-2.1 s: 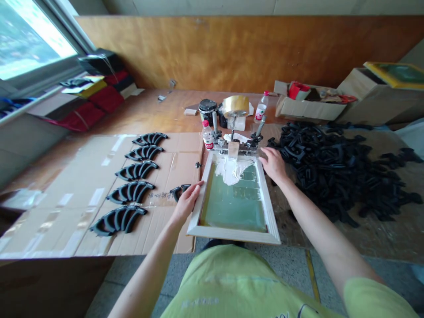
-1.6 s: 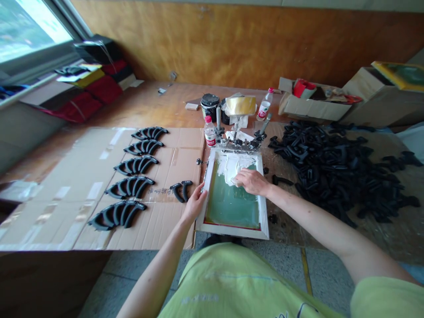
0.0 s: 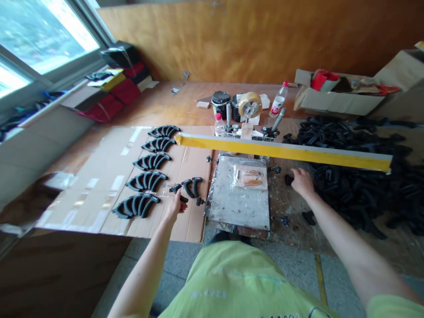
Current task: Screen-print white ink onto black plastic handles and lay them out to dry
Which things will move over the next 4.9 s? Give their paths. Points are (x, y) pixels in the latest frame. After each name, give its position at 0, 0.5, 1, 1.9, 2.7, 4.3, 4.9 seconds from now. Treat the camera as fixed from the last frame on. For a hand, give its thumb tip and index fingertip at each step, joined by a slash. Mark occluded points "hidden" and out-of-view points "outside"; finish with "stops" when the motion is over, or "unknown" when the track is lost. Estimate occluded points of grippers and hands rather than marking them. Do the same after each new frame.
hinged silk-screen frame with yellow edge: (265, 151) (265, 151) (249, 185) (244, 191) (261, 155) (249, 186) (243, 190)
small wooden squeegee: (246, 132) (246, 132) (246, 132) (243, 174) (245, 136) (245, 136) (246, 177)
black plastic handle: (179, 193) (188, 186) (183, 189) stops
black plastic handle: (290, 180) (258, 174) hidden hidden (247, 175) (176, 195) (176, 195)
left hand: (185, 188)/(190, 199) (191, 174)/(192, 181) (202, 166)/(213, 165) (215, 189)/(213, 182) (206, 147)/(213, 146) (202, 167)/(213, 168) (216, 190)/(214, 183)
right hand: (293, 179)/(289, 171) (264, 178)/(260, 176) unknown

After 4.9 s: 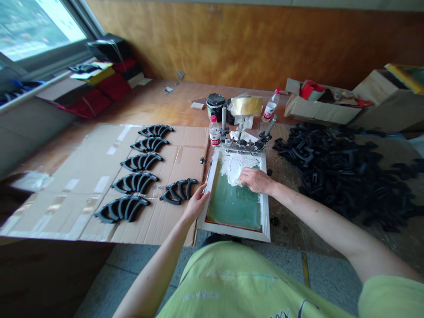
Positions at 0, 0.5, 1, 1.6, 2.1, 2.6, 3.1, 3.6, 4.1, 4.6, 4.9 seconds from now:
hinged silk-screen frame with yellow edge: (236, 192) (237, 192) (258, 150) (262, 152) stops
small wooden squeegee: (240, 179) (236, 166) (240, 135) stops
nested bunch of black handles: hidden hidden hidden hidden hidden (178, 191) (171, 190) (165, 189) (160, 187) (158, 181) (169, 144)
black plastic handle: hidden hidden (242, 178) (170, 207) (162, 205) (162, 201) hidden hidden hidden hidden hidden
left hand: (210, 192)/(208, 185) (209, 191)/(206, 183) (196, 146)/(207, 144) (173, 205)/(181, 210) (165, 203)/(163, 208) (173, 198)/(169, 196) (171, 198)/(167, 193) (172, 199)/(170, 194) (169, 198)/(170, 194) (167, 195)/(172, 193) (175, 156)/(180, 154)
right hand: (244, 178)/(242, 182) (239, 171)/(234, 164) (256, 173)/(256, 169) unknown

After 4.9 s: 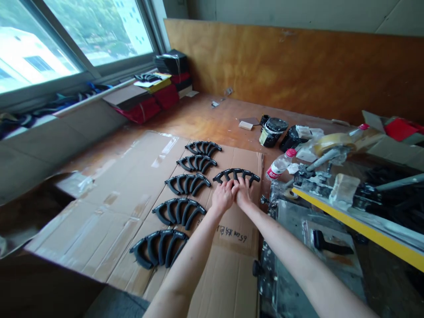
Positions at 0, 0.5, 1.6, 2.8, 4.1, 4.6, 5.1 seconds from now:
hinged silk-screen frame with yellow edge: (358, 225) (358, 225) hidden (352, 291) hidden hidden outside
small wooden squeegee: (343, 191) (343, 191) (343, 191) (353, 226) (384, 208) stops
nested bunch of black handles: (236, 177) (236, 152) (245, 158) stops
black plastic handle: (331, 245) hidden hidden hidden (247, 242) (249, 249) (249, 249)
black plastic handle: hidden hidden hidden hidden outside (423, 301) hidden
left hand: (235, 190)/(237, 186) (232, 164)/(232, 160) unknown
right hand: (234, 185)/(232, 185) (232, 160)/(230, 156) (417, 257)/(398, 242) (349, 238)/(341, 219) outside (351, 262)/(338, 248) (413, 266)/(381, 255)

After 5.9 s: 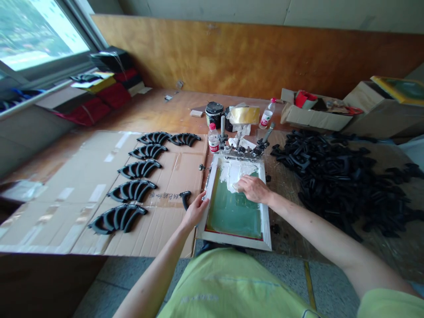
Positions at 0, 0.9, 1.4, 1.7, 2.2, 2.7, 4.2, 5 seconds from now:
hinged silk-screen frame with yellow edge: (236, 200) (254, 175) (255, 163) (255, 163) (255, 163) (241, 201) (254, 170) (245, 161)
small wooden squeegee: (238, 185) (244, 145) stops
black plastic handle: hidden (243, 187) (215, 201) (175, 204) (181, 203) stops
black plastic handle: hidden hidden hidden (316, 205) (262, 190) hidden (243, 186) (185, 203)
left hand: (208, 200)/(207, 193) (199, 159)/(207, 157) (212, 197)/(216, 205) (180, 204)/(178, 217) (192, 167)/(196, 169) (201, 182)/(209, 182) (195, 148)/(209, 152) unknown
right hand: (243, 186)/(240, 188) (267, 159)/(265, 159) (238, 206)/(233, 203) (320, 206)/(312, 205) (261, 194)/(259, 190) (268, 178)/(263, 175) (267, 163)/(267, 161) (307, 203)/(305, 197)

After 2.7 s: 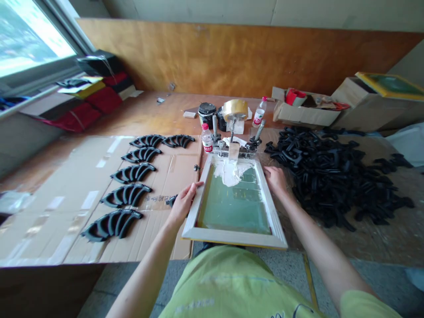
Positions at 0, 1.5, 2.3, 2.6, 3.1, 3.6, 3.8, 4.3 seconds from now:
hinged silk-screen frame with yellow edge: (233, 197) (243, 165) (235, 158) (235, 158) (243, 154) (231, 197) stops
small wooden squeegee: (233, 151) (233, 151) (233, 151) (233, 151) (233, 151) (233, 151) (230, 163) (231, 182)
black plastic handle: hidden (235, 182) (180, 204) (168, 209) stops
black plastic handle: hidden hidden (302, 191) (294, 196) (233, 184) hidden hidden hidden
left hand: (194, 181)/(202, 182) (185, 147)/(200, 151) unknown
right hand: (261, 175)/(257, 171) (260, 159)/(260, 158) (300, 196)/(299, 191) (296, 199)/(292, 197) (235, 186)/(232, 184) (250, 161)/(250, 149) (231, 166)/(228, 164) (238, 182)/(233, 183)

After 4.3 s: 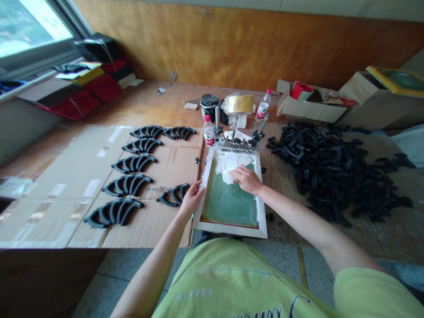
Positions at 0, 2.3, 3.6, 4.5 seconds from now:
hinged silk-screen frame with yellow edge: (231, 191) (235, 188) (233, 191) (218, 157)
small wooden squeegee: (233, 175) (239, 142) (236, 145) (238, 134)
left hand: (206, 188)/(204, 182) (195, 171)/(203, 170) (197, 178)/(201, 174) (164, 214)/(171, 217)

